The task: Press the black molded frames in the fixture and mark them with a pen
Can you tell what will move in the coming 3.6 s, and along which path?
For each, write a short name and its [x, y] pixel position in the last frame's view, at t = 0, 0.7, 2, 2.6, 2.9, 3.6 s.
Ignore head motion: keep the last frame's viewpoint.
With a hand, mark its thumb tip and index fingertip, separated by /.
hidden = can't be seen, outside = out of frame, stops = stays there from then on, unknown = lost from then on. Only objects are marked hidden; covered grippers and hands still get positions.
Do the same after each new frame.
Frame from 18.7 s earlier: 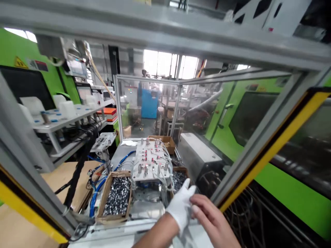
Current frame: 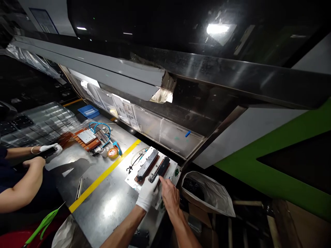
black rectangular molded frame: [139, 238] [136, 238] outside hidden hidden hidden
blue marker pen: hidden [165, 187] hidden outside outside outside
left hand: [154, 184]/[157, 176] [125, 237]/[136, 224] outside outside outside outside
right hand: [165, 184]/[160, 177] [157, 226]/[155, 216] unknown

